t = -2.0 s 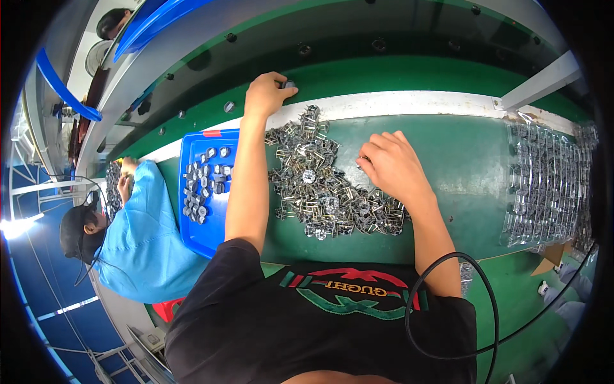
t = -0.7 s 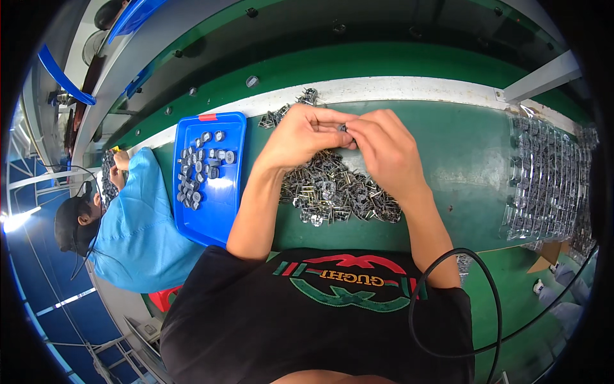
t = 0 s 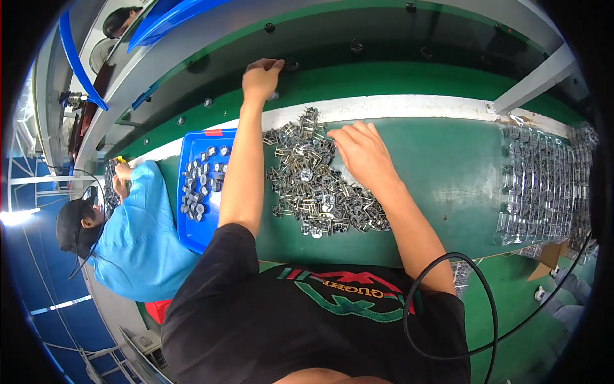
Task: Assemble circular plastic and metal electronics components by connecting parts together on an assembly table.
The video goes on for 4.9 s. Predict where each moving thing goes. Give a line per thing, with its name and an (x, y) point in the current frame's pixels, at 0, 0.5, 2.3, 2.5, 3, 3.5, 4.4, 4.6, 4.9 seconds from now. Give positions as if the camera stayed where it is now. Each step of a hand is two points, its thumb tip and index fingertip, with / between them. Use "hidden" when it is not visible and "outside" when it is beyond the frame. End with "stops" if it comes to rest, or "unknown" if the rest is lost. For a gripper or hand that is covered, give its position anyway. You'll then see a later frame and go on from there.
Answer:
gray round plastic housing: (273, 95) (289, 92) (339, 157) (337, 156) (294, 83) (304, 61) stops
gray round plastic housing: (208, 102) (208, 102) (208, 102) (208, 102) hidden hidden (345, 141) (353, 149) (352, 144)
metal disc with pins: hidden (345, 140) (333, 154) (334, 155) (296, 82) (304, 61) stops
left hand: (280, 65)/(274, 65) (291, 101)/(286, 86) (348, 172)/(348, 143) (349, 169)/(349, 143) (295, 81)/(295, 74) (282, 67)/(275, 67) (348, 155)/(348, 132) (348, 149)/(353, 134) (348, 154)/(354, 131)
right hand: (338, 146)/(332, 138) (352, 147)/(347, 136) (354, 155)/(352, 146) (352, 154)/(349, 146) (357, 156)/(341, 144) (344, 157)/(333, 145) (362, 137)/(363, 127) (367, 134)/(369, 127) (367, 138)/(370, 132)

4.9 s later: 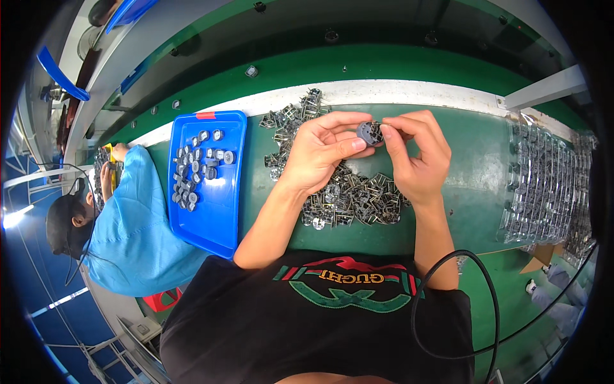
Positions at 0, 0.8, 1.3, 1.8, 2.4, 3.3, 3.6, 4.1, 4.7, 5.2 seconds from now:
gray round plastic housing: (367, 133) (365, 132) (288, 39) (359, 34) stops
gray round plastic housing: (251, 70) (251, 70) (251, 70) (295, 58) (346, 98) (382, 121) (354, 91) (299, 47) stops
gray round plastic housing: (177, 104) (177, 104) (177, 104) (177, 104) (177, 104) (177, 104) (177, 104) (177, 104) (282, 78) (321, 130)
metal disc with pins: (376, 132) (359, 126) (360, 79) (359, 34) stops
metal disc with pins: hidden hidden hidden (356, 135) (358, 124) (379, 126) (353, 92) (299, 47) stops
left hand: (360, 142)/(366, 118) (353, 133)/(353, 111) (283, 40)/(277, 39) (303, 67)/(293, 54) (341, 114)/(353, 106) (357, 154)/(355, 120) (338, 96)/(336, 79) (280, 46)/(274, 45) (302, 87)/(295, 71) (355, 145)/(359, 117)
right hand: (383, 127)/(387, 121) (369, 131)/(368, 122) (360, 147)/(346, 137) (363, 135)/(362, 128) (369, 132)/(371, 120) (370, 136)/(375, 131) (372, 130)/(371, 117) (362, 150)/(365, 142) (370, 133)/(366, 117) (375, 132)/(375, 122)

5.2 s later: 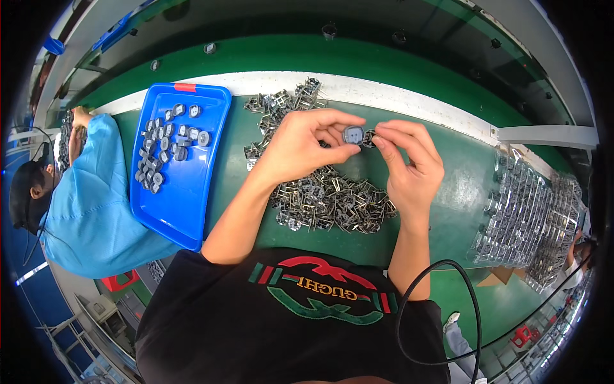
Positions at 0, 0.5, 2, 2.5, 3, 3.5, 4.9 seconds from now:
gray round plastic housing: (353, 135) (346, 149) (313, 22) stops
gray round plastic housing: (210, 47) (210, 47) (269, 46) (364, 128) (370, 154) (368, 141) (316, 19)
gray round plastic housing: (154, 64) (154, 64) (154, 64) (154, 64) (154, 64) (154, 64) (309, 63)
metal disc with pins: (369, 137) (355, 148) (313, 22) stops
metal disc with pins: hidden hidden hidden (362, 139) (354, 148) (348, 133) (316, 19)
left hand: (349, 148)/(359, 118) (352, 167)/(366, 135) (271, 55)/(264, 39) (336, 137)/(347, 106) (339, 160)/(354, 133) (340, 142)/(351, 122) (298, 74)/(303, 53)
right hand: (375, 139)/(379, 129) (362, 147)/(365, 138) (359, 152)/(344, 133) (363, 139)/(368, 130) (361, 145)/(363, 141) (358, 142)/(358, 130) (363, 138)/(368, 133)

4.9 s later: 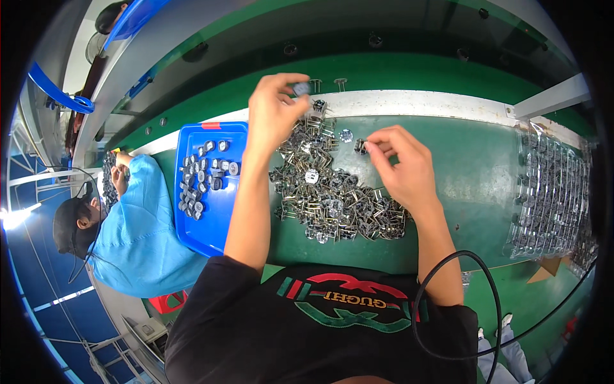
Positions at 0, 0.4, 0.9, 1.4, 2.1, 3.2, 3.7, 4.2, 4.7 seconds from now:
gray round plastic housing: (301, 89) (348, 134) (360, 145) (364, 149) (360, 147) (350, 134) (273, 60) (286, 59) (286, 59)
gray round plastic housing: (163, 122) (163, 122) (163, 122) (163, 122) (163, 122) (163, 122) (163, 122) (224, 112) (321, 110)
metal disc with pins: (362, 146) (369, 141) (374, 145) (369, 149) (366, 150) (352, 134) (275, 60) (286, 59) (286, 59)
metal disc with pins: (341, 84) (341, 84) (341, 84) (341, 84) (341, 84) (341, 84) (398, 94) (438, 106) (395, 127)
left hand: (302, 98)/(302, 79) (354, 148)/(356, 125) (356, 149)/(361, 124) (359, 159)/(361, 132) (353, 159)/(351, 131) (353, 137)/(356, 122) (271, 61)/(266, 58) (218, 95)/(211, 91) (329, 112)/(331, 87)
right hand: (370, 147)/(373, 142) (378, 140)/(384, 136) (384, 144)/(390, 140) (376, 144)/(383, 142) (375, 149)/(385, 146) (365, 145)/(364, 134) (450, 83)/(457, 75) (446, 99)/(446, 90) (403, 129)/(408, 104)

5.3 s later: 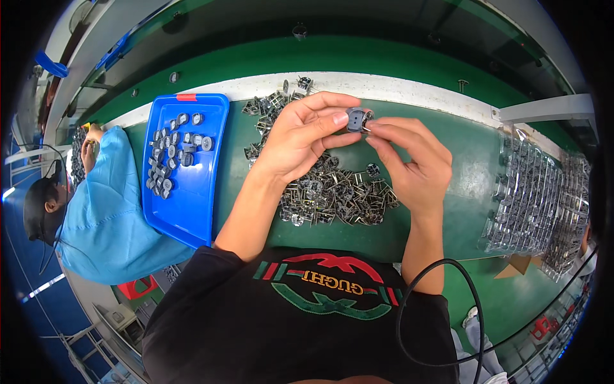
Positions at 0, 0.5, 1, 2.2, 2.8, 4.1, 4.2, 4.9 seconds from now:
gray round plastic housing: (356, 119) (369, 129) (367, 130) (378, 121) (390, 120) (236, 100) (232, 102) (313, 114)
metal disc with pins: (367, 125) (374, 130) (373, 129) (378, 122) (389, 121) (273, 102) (270, 102) (331, 119)
metal disc with pins: (462, 85) (462, 85) (462, 85) (462, 85) hidden hidden hidden (420, 147)
left hand: (343, 115)/(357, 101) (351, 121)/(363, 107) (354, 130)/(361, 109) (351, 130)/(353, 102) (355, 129)/(358, 101) (291, 110)/(298, 85) (286, 108)/(293, 83) (329, 133)/(338, 107)
right hand: (372, 138)/(376, 123) (378, 136)/(385, 128) (379, 131)/(385, 128) (372, 121)/(378, 117) (371, 126)/(376, 120) (526, 116)/(527, 107) (528, 116)/(531, 108) (400, 136)/(414, 111)

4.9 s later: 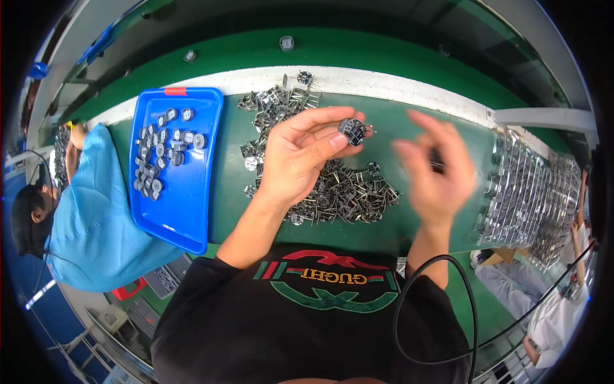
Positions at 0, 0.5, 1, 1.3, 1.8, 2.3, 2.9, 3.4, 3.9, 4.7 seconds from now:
gray round plastic housing: (351, 131) (360, 132) (382, 148) (376, 135) (339, 35) (356, 30) (385, 24) stops
gray round plastic housing: (287, 43) (287, 43) (287, 43) (287, 43) (287, 43) (287, 43) (363, 100) (367, 130) (358, 128) (305, 18)
metal disc with pins: (358, 131) (409, 149) (404, 155) (388, 140) (343, 37) (359, 31) (385, 24) stops
metal disc with pins: (436, 159) (428, 163) (409, 170) (391, 161) (416, 119) (426, 108) (418, 113) (376, 130) (359, 126) (311, 19)
left hand: (339, 135)/(347, 108) (332, 130)/(335, 101) (344, 150)/(347, 116) (348, 141)/(348, 108) (328, 33)/(323, 27) (345, 38)/(360, 25) (355, 113)/(366, 85) (359, 147)/(365, 114) (359, 137)/(366, 115) (323, 29)/(316, 12)
right hand: (409, 140)/(425, 118) (385, 138)/(399, 130) (370, 140)/(382, 136) (361, 130)/(371, 126) (407, 127)/(403, 94) (431, 110)/(421, 93) (418, 119)/(411, 106) (384, 128)/(389, 121) (371, 129)/(372, 118) (376, 168)/(370, 159)

